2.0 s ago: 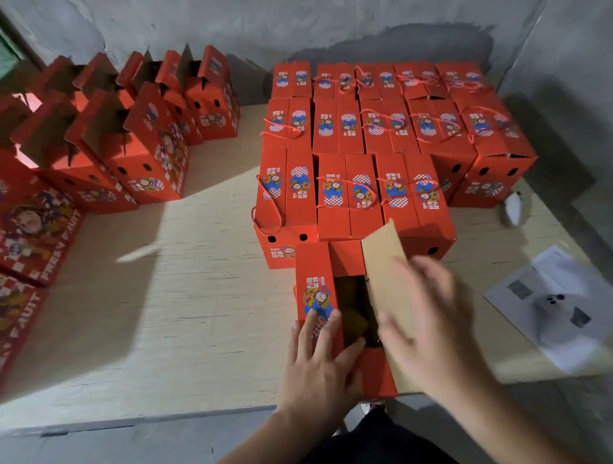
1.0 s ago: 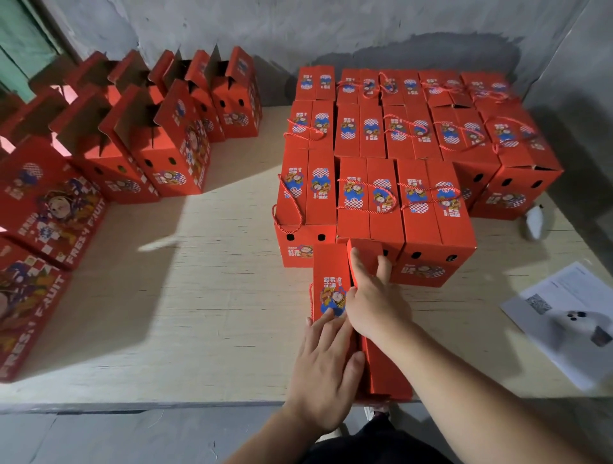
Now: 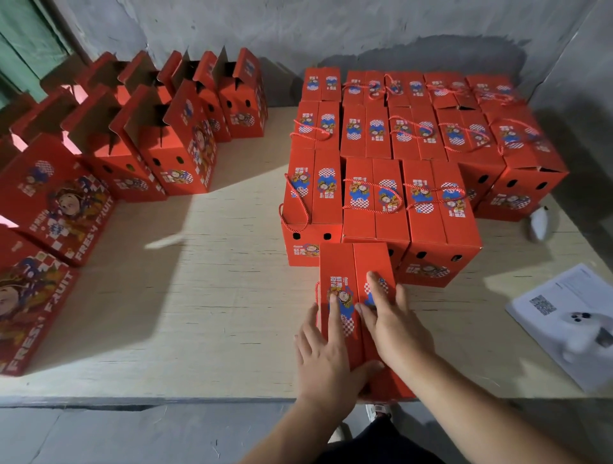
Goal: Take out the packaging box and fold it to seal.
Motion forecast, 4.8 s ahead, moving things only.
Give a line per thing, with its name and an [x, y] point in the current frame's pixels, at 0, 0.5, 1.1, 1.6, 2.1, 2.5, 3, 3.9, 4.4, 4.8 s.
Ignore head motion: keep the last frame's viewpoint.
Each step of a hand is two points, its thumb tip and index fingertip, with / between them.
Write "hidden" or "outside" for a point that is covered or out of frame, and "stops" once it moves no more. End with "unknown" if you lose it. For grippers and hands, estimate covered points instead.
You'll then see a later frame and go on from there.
red fruit gift box: [362, 316] [361, 318] [360, 318] [381, 325] [464, 359] [562, 327] [506, 223] [484, 223] [493, 222] [493, 222]
left hand: [382, 359]/[327, 295] [356, 339]/[340, 318] [322, 302]/[325, 303] [360, 228]/[359, 215] [456, 386]/[440, 330] [590, 348]/[530, 272] [500, 252]/[502, 224] [494, 252]/[490, 236] [328, 230]/[322, 213] [268, 216]/[274, 201]
right hand: [357, 302]/[371, 271] [354, 328]/[393, 274] [400, 312]/[394, 320] [390, 254]/[403, 277] [516, 314]/[495, 297] outside/[592, 211] [541, 170]/[527, 173] [501, 221]/[524, 198] [328, 220]/[318, 205] [281, 209]/[286, 190]

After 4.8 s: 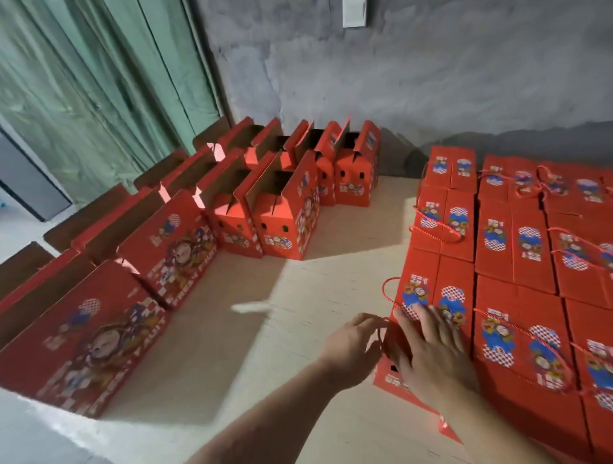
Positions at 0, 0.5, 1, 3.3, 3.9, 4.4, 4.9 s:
red fruit gift box: [285, 209] [285, 208] [292, 220] hidden outside outside outside
left hand: [375, 342]/[384, 321] [304, 228]/[302, 209] [297, 225]/[307, 224] unknown
right hand: [394, 341]/[401, 307] [394, 336]/[403, 320] [393, 350]/[399, 315] unknown

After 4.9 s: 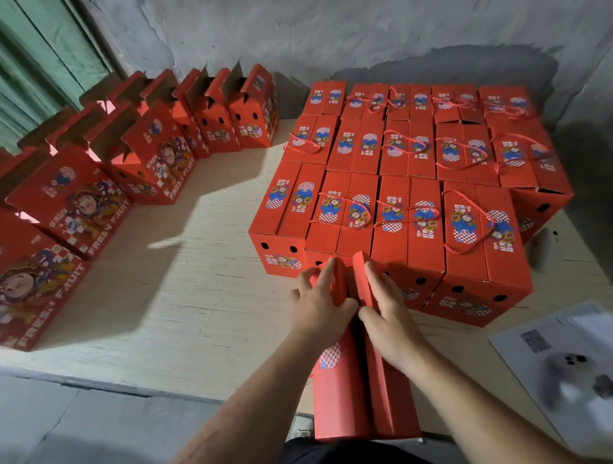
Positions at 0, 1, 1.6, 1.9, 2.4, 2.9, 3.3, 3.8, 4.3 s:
left hand: [350, 301]/[332, 256] [349, 307]/[340, 264] [347, 309]/[338, 266] [350, 328]/[338, 286] [348, 326]/[347, 294] [345, 326]/[348, 306] [343, 327]/[342, 299] [342, 323]/[342, 290] [338, 327]/[338, 297]
right hand: [362, 305]/[366, 261] [357, 310]/[364, 265] [360, 305]/[367, 261] [354, 311]/[359, 264] [352, 314]/[350, 269] [350, 316]/[351, 270] [351, 317]/[352, 270] [350, 315]/[352, 269] [347, 311]/[348, 271]

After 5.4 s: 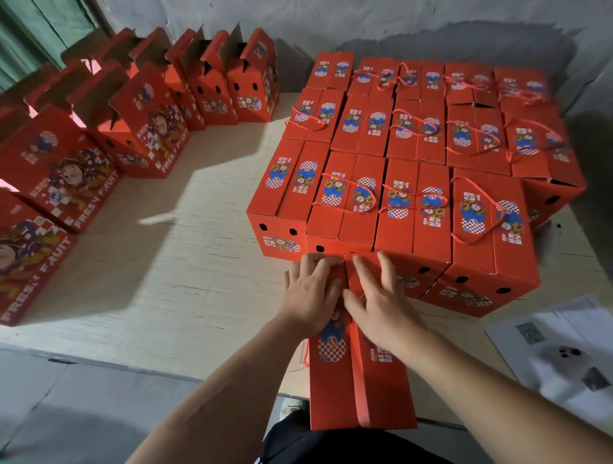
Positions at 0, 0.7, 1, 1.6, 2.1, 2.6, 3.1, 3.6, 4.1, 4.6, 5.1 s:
red fruit gift box: [356, 340] [360, 343] [360, 342] [365, 345] [364, 343] [363, 343] [372, 349] [383, 354] [359, 330] [390, 352] outside
left hand: [336, 278]/[339, 260] [363, 341]/[347, 296] [356, 341]/[357, 324] [365, 357]/[363, 335] [362, 350]/[346, 325] [317, 334]/[326, 334] [315, 295]/[321, 288] [399, 265]/[412, 279] [298, 292]/[285, 262] [382, 374]/[371, 327] [587, 445]/[557, 345]
right hand: [343, 294]/[358, 253] [359, 378]/[365, 327] [357, 385]/[364, 332] [374, 374]/[386, 326] [372, 382]/[399, 319] [369, 383]/[403, 314] [411, 325]/[408, 326] [374, 316]/[360, 289] [387, 307]/[404, 275] [408, 362]/[404, 346] outside

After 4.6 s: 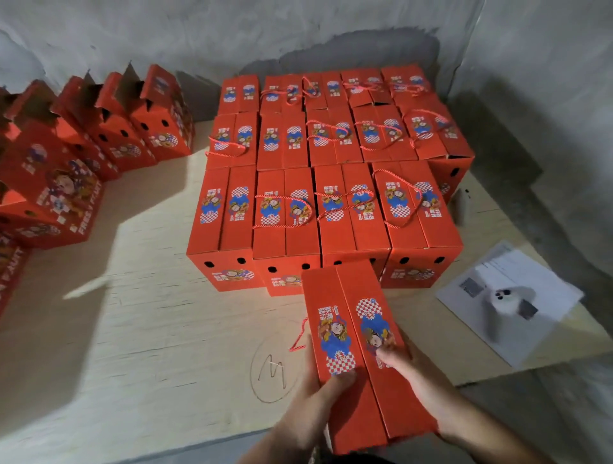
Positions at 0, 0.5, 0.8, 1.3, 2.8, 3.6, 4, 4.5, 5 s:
red fruit gift box: [360, 349] [536, 340] [570, 226] [507, 181] hidden hidden hidden hidden hidden
left hand: [358, 374]/[337, 332] [526, 374]/[486, 296] [566, 255]/[513, 208] [494, 211]/[442, 188] [125, 201]/[130, 188] unknown
right hand: [377, 354]/[371, 339] [555, 354]/[548, 333] [599, 243]/[584, 228] [508, 197]/[500, 195] [187, 230]/[202, 205] unknown

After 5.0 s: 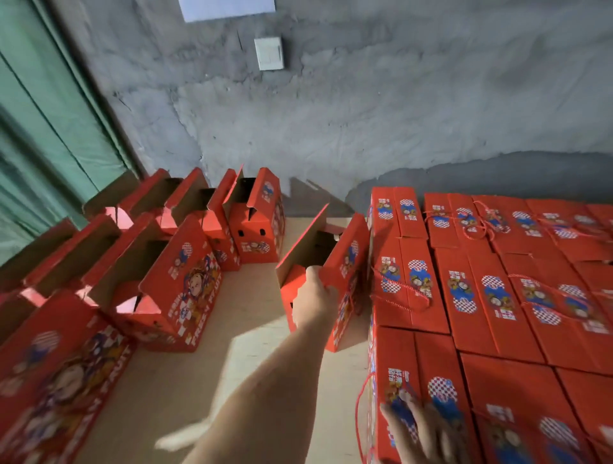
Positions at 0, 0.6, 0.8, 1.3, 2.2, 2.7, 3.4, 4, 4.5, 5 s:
red fruit gift box: hidden [310, 426] outside outside outside outside outside outside outside outside

